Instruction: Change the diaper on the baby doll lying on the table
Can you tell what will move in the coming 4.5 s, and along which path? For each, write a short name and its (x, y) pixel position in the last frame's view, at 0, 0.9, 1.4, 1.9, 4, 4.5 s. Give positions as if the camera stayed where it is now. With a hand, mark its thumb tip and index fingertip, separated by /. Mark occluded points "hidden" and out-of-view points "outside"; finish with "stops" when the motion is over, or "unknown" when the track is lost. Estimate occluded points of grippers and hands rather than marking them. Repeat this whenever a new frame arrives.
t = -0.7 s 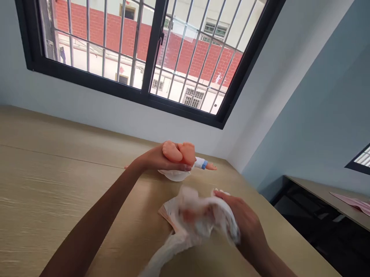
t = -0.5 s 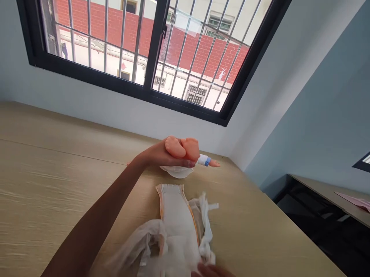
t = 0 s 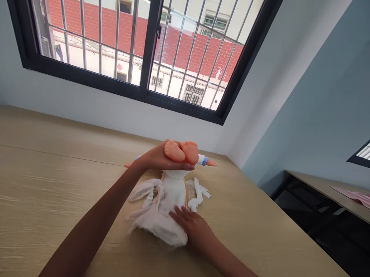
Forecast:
baby doll in white outfit: (175, 169) (178, 175) stops
white diaper with orange trim: (169, 205) (169, 193) (173, 195) (181, 204) (179, 172) (178, 175)
right hand: (179, 233)/(169, 216) (184, 236)/(176, 227) (195, 238)/(182, 230) (202, 208)/(194, 207) unknown

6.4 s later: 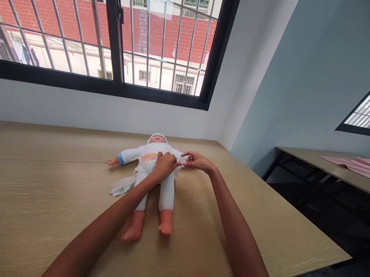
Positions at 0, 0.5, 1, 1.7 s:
left hand: (180, 164)/(176, 161) (180, 170)/(178, 165) (182, 172)/(180, 165) (186, 184)/(184, 177)
right hand: (181, 160)/(180, 159) (181, 154)/(180, 154) (181, 152)/(181, 153) (170, 152)/(170, 153)

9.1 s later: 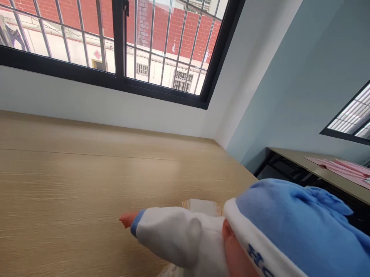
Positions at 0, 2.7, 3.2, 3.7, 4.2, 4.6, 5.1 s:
baby doll in white outfit: hidden (154, 169) (155, 167) (157, 167) (157, 167) (157, 167) (157, 158)
white diaper with orange trim: (201, 209) hidden hidden (176, 253) (158, 244) (157, 246) (156, 246)

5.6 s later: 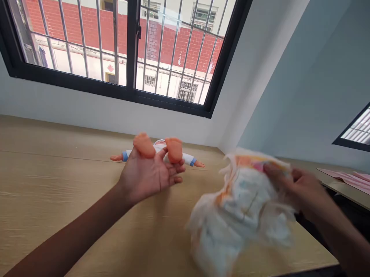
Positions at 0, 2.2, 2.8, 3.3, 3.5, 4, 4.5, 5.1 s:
baby doll in white outfit: (160, 156) (147, 149) (148, 151) (151, 153) stops
white diaper with orange trim: (240, 212) hidden hidden (145, 205) (145, 206) (142, 203) stops
left hand: (155, 140)/(173, 148) (132, 119)/(151, 132) (134, 122)/(151, 133) (133, 121)/(154, 135) (135, 122)/(155, 137) (138, 124)/(156, 137) stops

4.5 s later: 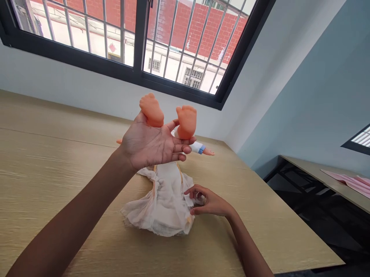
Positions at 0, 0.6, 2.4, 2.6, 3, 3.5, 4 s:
baby doll in white outfit: (170, 142) (171, 143) (176, 160) (175, 159) (175, 160) stops
white diaper with orange trim: (166, 199) (167, 200) (184, 189) (186, 193) (194, 207) stops
left hand: (166, 103)/(183, 123) (166, 105)/(185, 123) (168, 198)/(187, 210) (165, 199)/(187, 208) (148, 222)/(151, 218) (179, 201)/(175, 206) (156, 197)/(165, 198)
right hand: (191, 211)/(186, 198) (190, 185)/(191, 192) (183, 204)/(174, 194) unknown

